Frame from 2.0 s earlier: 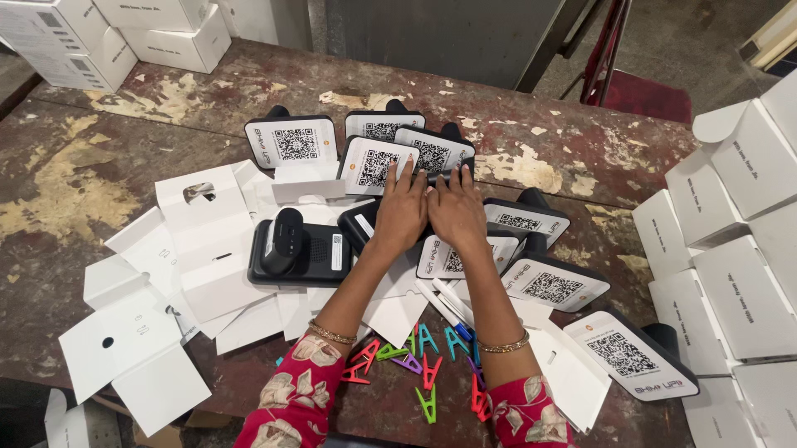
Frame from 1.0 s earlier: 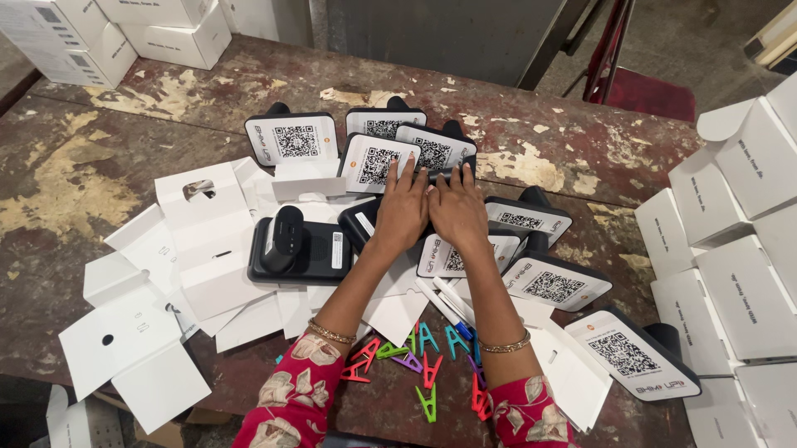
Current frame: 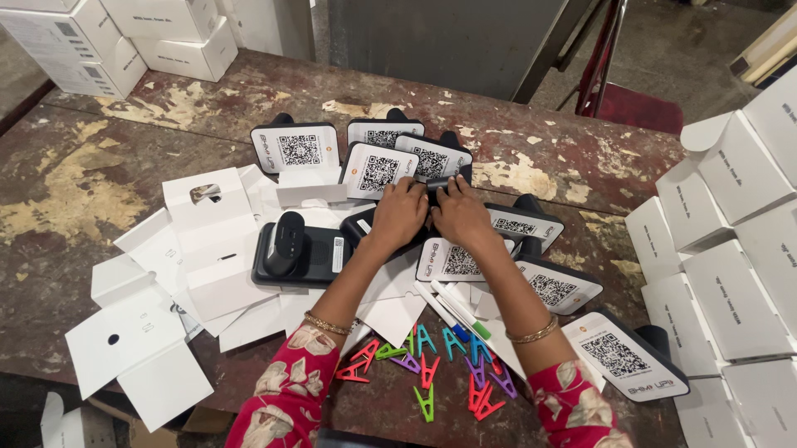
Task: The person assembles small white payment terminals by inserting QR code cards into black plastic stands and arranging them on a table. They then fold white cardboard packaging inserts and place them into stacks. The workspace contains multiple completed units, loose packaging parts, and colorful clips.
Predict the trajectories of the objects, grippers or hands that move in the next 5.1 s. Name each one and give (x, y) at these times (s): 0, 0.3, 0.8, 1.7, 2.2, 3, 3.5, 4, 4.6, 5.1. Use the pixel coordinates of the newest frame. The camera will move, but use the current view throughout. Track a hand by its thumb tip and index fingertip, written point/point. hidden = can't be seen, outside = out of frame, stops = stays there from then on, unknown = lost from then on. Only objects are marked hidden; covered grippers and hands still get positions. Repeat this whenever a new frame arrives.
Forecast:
QR code payment terminal: (432, 159) (430, 159) (438, 154) (467, 129) (462, 124) (469, 117) stops
QR code payment terminal: (384, 134) (384, 134) (384, 134) (384, 134) (384, 134) (398, 133) (393, 123) (431, 111) (511, 88) (526, 124)
left hand: (425, 198)/(423, 189) (424, 187)/(426, 183) (435, 152)/(432, 134) (453, 144)/(450, 127) (449, 143)/(440, 123) (396, 128)/(392, 119) (385, 115)/(386, 102) (424, 105)/(433, 101) (489, 96)/(476, 40) (507, 145)/(497, 103)
right hand: (433, 207)/(439, 186) (449, 174)/(446, 163) (452, 161)/(456, 142) (479, 162)/(478, 137) (472, 162)/(470, 150) (474, 163)/(471, 141) (478, 161)/(473, 143) (483, 132)/(489, 93) (504, 108)/(531, 94) (528, 146)/(547, 128)

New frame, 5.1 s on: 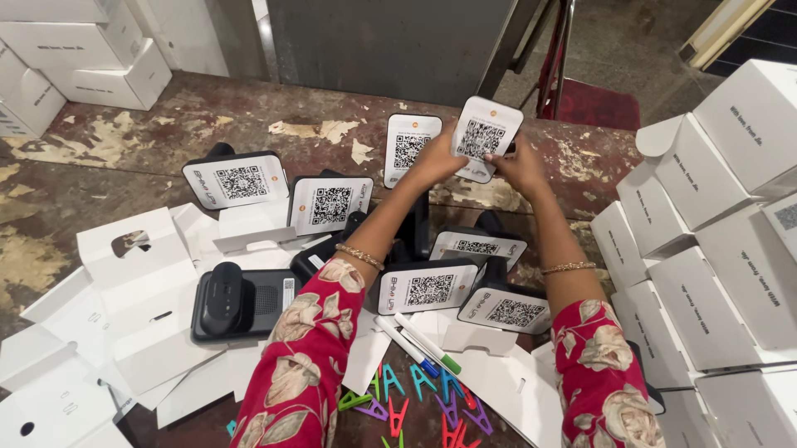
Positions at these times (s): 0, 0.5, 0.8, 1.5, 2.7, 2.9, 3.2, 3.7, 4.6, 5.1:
QR code payment terminal: (482, 139) (482, 154) (478, 155) stops
QR code payment terminal: (478, 249) (478, 249) (478, 249) (478, 249) (478, 249) (478, 249) (478, 249) (478, 249) (477, 241) (494, 213)
left hand: (465, 161)/(451, 116) (467, 169)/(467, 139) (456, 152)/(459, 129) (390, 142)/(377, 118) (391, 140)/(373, 111) (392, 141)/(376, 115) (395, 141)/(384, 126) (397, 138)/(370, 115) (452, 220)/(449, 209) (436, 216)/(437, 179)
right hand: (488, 159)/(506, 138) (492, 171)/(506, 151) (488, 180)/(499, 162) (513, 140)/(522, 108) (497, 139)/(519, 105) (485, 158)/(507, 136) (483, 158)/(507, 136) (479, 176)/(486, 163) (494, 244)/(488, 222) (514, 217)/(519, 201)

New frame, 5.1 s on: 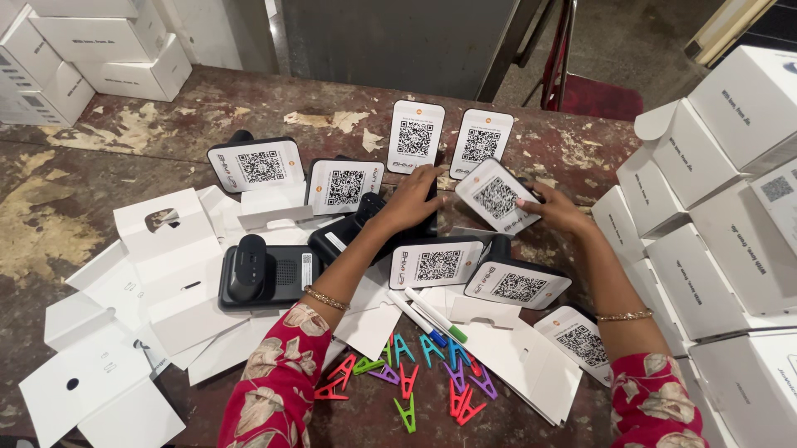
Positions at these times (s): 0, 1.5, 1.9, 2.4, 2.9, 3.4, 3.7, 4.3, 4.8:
QR code payment terminal: (423, 199) (423, 199) (423, 199) (423, 199) (423, 199) (420, 196) (418, 196) (414, 167) (420, 170)
left hand: (443, 202)/(443, 166) (465, 182)/(463, 170) (462, 180)/(466, 157) (459, 181)/(462, 159) (436, 174)/(447, 160) (402, 201)/(404, 185) (397, 187)/(397, 181) (372, 162)/(392, 169) (401, 196)/(388, 164)
right hand: (518, 203)/(522, 189) (497, 203)/(511, 188) (501, 205)/(512, 189) (502, 199)/(506, 182) (515, 196)/(531, 172) (420, 216)/(436, 199) (428, 211)/(437, 199) (433, 180)/(421, 174) (446, 180)/(460, 133)

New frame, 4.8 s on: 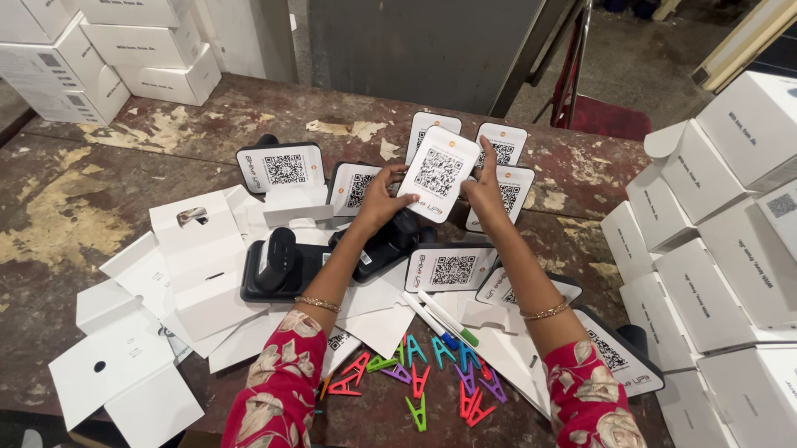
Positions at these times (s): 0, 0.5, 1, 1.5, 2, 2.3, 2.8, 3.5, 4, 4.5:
QR code payment terminal: (508, 197) (508, 197) (508, 197) (496, 205) (502, 199) (491, 192) stops
QR code payment terminal: (438, 173) (429, 187) (432, 186) (435, 189) (437, 189) (435, 187) stops
black-backed payment terminal: (382, 245) (382, 245) (382, 245) (382, 245) (382, 245) (382, 245) (382, 245) (382, 245) (382, 245) (379, 277)
left hand: (418, 198)/(407, 167) (406, 189)/(404, 171) (409, 191)/(407, 169) (412, 191)/(409, 178) (414, 190)/(415, 174) (413, 187)/(412, 169) (411, 183)/(409, 167) (407, 183)/(407, 168) (413, 208)/(408, 198) (413, 249)/(413, 235)
right hand: (463, 184)/(478, 140) (442, 180)/(449, 154) (446, 179)/(457, 148) (473, 169)/(475, 140) (511, 204)/(522, 193) (507, 195)/(513, 181) (510, 197)/(511, 183) (508, 196)/(516, 181) (496, 224)/(501, 208) (467, 296)/(467, 265)

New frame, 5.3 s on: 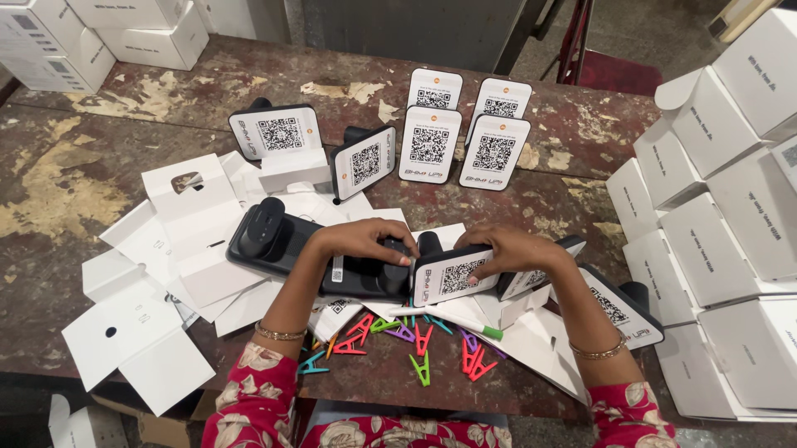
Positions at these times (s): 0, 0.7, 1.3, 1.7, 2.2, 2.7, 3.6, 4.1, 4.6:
QR code payment terminal: (365, 163) (369, 160) (368, 152) (373, 134) (364, 85) (367, 85) (373, 87) stops
left hand: (405, 265)/(414, 259) (350, 170)/(354, 132) (372, 136)/(362, 104) (377, 123)/(372, 83) (363, 75)/(348, 53) (363, 71)/(357, 55) (355, 73)/(354, 63) (358, 80)/(356, 70) (346, 92)/(344, 66)
right hand: (472, 287)/(459, 251) (463, 269)/(454, 231) (432, 202)/(426, 174) (382, 138)/(379, 94) (378, 86)/(389, 60) (399, 58)/(394, 52) (401, 65)/(397, 47) (412, 72)/(409, 68) (402, 87)/(396, 72)

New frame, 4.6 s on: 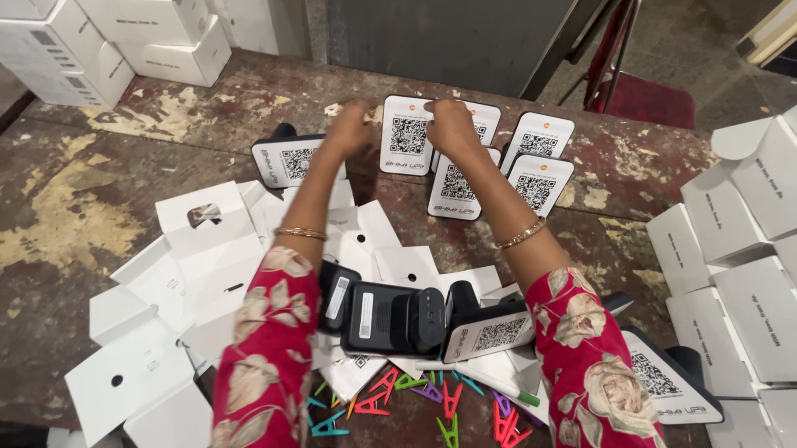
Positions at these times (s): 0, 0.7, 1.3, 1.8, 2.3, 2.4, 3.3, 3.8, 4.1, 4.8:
QR code payment terminal: (293, 162) (353, 130) (401, 165) (397, 177) (398, 178) (399, 178) (397, 179) (397, 181) stops
left hand: (373, 123)/(373, 97) (343, 123)/(334, 91) (387, 156)/(383, 135) (387, 166)/(383, 136) (382, 170)/(378, 138) (379, 169)/(375, 141) (380, 160)/(384, 135) (376, 161)/(382, 131) (399, 181)/(419, 152) (443, 275)/(453, 260)
right hand: (435, 123)/(428, 107) (392, 158)/(410, 111) (423, 146)/(431, 131) (428, 164)/(434, 147) (438, 151)/(431, 135) (455, 150)/(443, 135) (483, 165)/(479, 151) (488, 165)/(481, 148) (502, 185)/(487, 167) (526, 277)/(516, 258)

